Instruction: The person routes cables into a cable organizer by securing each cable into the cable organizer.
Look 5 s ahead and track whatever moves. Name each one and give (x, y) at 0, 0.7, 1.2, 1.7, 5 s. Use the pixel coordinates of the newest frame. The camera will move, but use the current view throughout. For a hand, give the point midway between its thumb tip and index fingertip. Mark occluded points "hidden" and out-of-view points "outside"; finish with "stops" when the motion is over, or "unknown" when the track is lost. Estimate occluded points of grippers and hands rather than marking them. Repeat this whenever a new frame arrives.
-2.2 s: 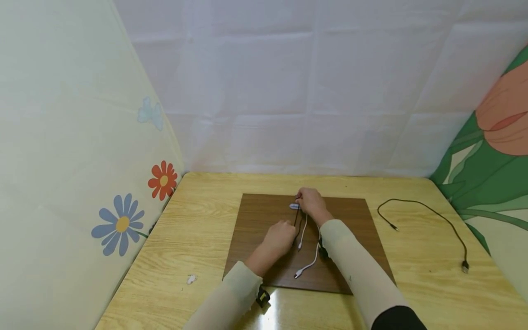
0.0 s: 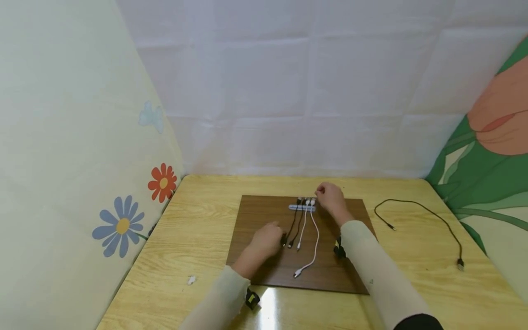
left hand: (282, 240) (275, 231) stops
right hand: (320, 192) (353, 192) (375, 196) (401, 205) (490, 231)

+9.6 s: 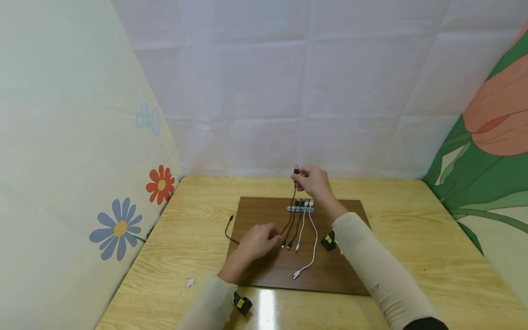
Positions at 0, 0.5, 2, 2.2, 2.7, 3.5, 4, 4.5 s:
long black USB cable: (283, 228) (289, 218) (284, 223) (284, 223) (285, 224) (239, 251) (239, 252) hidden
left hand: (283, 238) (291, 230) (282, 239) stops
right hand: (295, 177) (293, 181) (295, 199) (294, 199) stops

